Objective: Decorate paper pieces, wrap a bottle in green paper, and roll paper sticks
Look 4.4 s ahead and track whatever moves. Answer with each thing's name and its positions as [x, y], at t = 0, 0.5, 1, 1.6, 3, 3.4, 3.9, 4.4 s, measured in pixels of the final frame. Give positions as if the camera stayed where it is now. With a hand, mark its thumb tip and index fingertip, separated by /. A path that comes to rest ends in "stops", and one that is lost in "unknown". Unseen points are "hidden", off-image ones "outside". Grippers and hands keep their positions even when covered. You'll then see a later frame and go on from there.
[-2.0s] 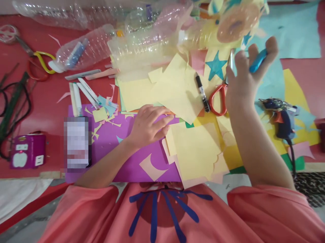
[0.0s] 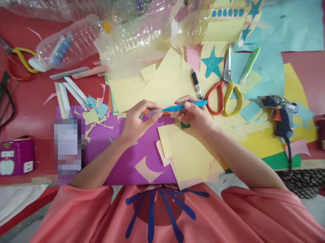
blue marker: [184, 107] [179, 115] [90, 92] [85, 93] stops
clear marker cap: [156, 111] [157, 119] [80, 106] [94, 107] stops
large pale yellow paper sheet: [169, 80] [169, 80] [169, 80] [169, 80] [186, 61] [186, 61] stops
stack of yellow and peach paper: [131, 92] [131, 92] [131, 92] [131, 92] [137, 80] [137, 78] [136, 73] [139, 77]
left hand: [161, 113]/[159, 112] [168, 127]/[164, 98] [95, 103]/[83, 82] [133, 110]/[136, 100] [135, 100]/[138, 96] [134, 95]/[139, 99] [136, 93]/[136, 98] [128, 95]/[129, 73]
right hand: [183, 103]/[178, 106] [174, 115]/[175, 117] [177, 110]/[174, 109] [169, 116]/[164, 103] [150, 95]/[150, 99] [150, 93]/[149, 99] [152, 95]/[148, 98] [149, 105]/[149, 108]

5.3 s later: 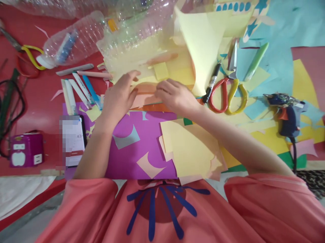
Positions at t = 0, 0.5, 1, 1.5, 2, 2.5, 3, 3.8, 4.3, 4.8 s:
light green paper sheet: hidden hidden [162, 95] [162, 95] [157, 93] [158, 93] [160, 93] [159, 142] [157, 143] [163, 120]
black marker: [212, 82] [212, 82] [212, 82] [212, 82] [212, 82] [212, 82] [212, 82] [212, 82] [238, 79] [242, 85]
large pale yellow paper sheet: [201, 49] [194, 54] [191, 53] [204, 41] [214, 38] [215, 37] [213, 40] [192, 56] stops
stack of yellow and peach paper: [147, 71] [148, 72] [148, 71] [149, 62] [153, 66] [155, 66] [152, 67] [143, 79] stops
left hand: [136, 92]/[141, 76] [130, 84]/[132, 70] [154, 96]/[157, 97] [147, 90]/[154, 82] [144, 86]/[150, 82] [143, 86]/[149, 81] [136, 88]/[146, 89] [161, 138]/[162, 116] [148, 126]/[154, 116] [155, 96]/[163, 96]
right hand: [158, 92]/[155, 97] [174, 104]/[168, 103] [177, 94]/[167, 91] [168, 97]/[162, 96] [173, 94]/[163, 94] [173, 89]/[170, 97] [168, 102]/[164, 110] [176, 143]/[171, 136] [217, 111]/[215, 100] [223, 108]/[232, 89]

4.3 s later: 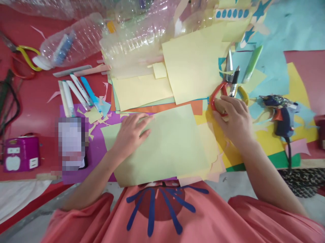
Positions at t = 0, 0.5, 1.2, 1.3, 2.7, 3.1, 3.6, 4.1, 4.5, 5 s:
light green paper sheet: [156, 145] [162, 122] [165, 118] [166, 118] [168, 110] [166, 107] stops
black marker: [235, 81] [239, 88] [236, 90] stops
left hand: [148, 128]/[153, 117] [155, 98]/[163, 98] [153, 151]/[157, 136] [150, 149]/[154, 139] [163, 133]/[162, 114] [159, 128]/[159, 111] [157, 125]/[159, 108] [157, 124]/[156, 107] stops
right hand: [215, 112]/[213, 102] [222, 109]/[229, 91] [186, 149]/[184, 137] [191, 146]/[188, 140] [174, 130]/[172, 111] [173, 127]/[171, 109] [173, 126]/[170, 108] [173, 127]/[171, 108] [173, 126]/[170, 108] [172, 125]/[169, 112]

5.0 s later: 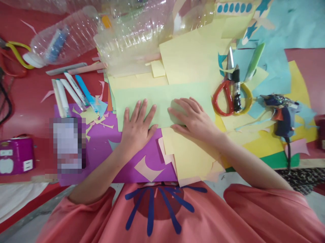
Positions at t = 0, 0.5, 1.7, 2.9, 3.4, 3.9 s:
light green paper sheet: [164, 106] [165, 105] [165, 106] [187, 105] [168, 118] [184, 122]
left hand: [156, 124]/[155, 106] [156, 125]/[155, 106] [129, 147]/[133, 130] [128, 152]/[133, 136] [151, 147]/[146, 131] [153, 138]/[166, 128]
right hand: [171, 125]/[168, 112] [176, 138]/[172, 131] [208, 139]/[208, 121] [222, 122]/[222, 129] [198, 172]/[192, 157] [205, 130]/[198, 128]

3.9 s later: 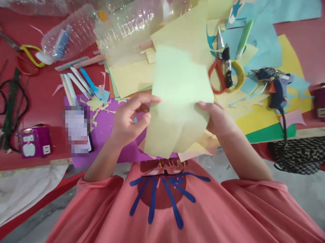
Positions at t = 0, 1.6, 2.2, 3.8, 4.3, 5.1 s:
light green paper sheet: [178, 101] [157, 71] [135, 50] [126, 50] [129, 55] [132, 56]
black marker: [227, 67] [241, 56] [209, 71] stops
scissors with red and yellow handles: [222, 59] [222, 59] [216, 63] hidden [195, 121] [193, 120]
left hand: [150, 112]/[159, 100] [137, 82]/[142, 93] [119, 70]/[125, 76] [128, 84]/[117, 86] [124, 82]/[121, 82] [130, 85]/[128, 82]
right hand: [194, 101]/[190, 104] [234, 64]/[230, 59] [208, 83]/[218, 67] unknown

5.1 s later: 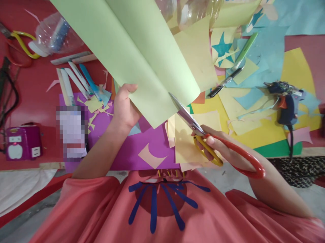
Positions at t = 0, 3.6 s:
light green paper sheet: [140, 54] [147, 61]
left hand: [135, 87]/[134, 83] [144, 91]/[146, 88]
right hand: [201, 137]/[195, 143] [207, 140]/[192, 134]

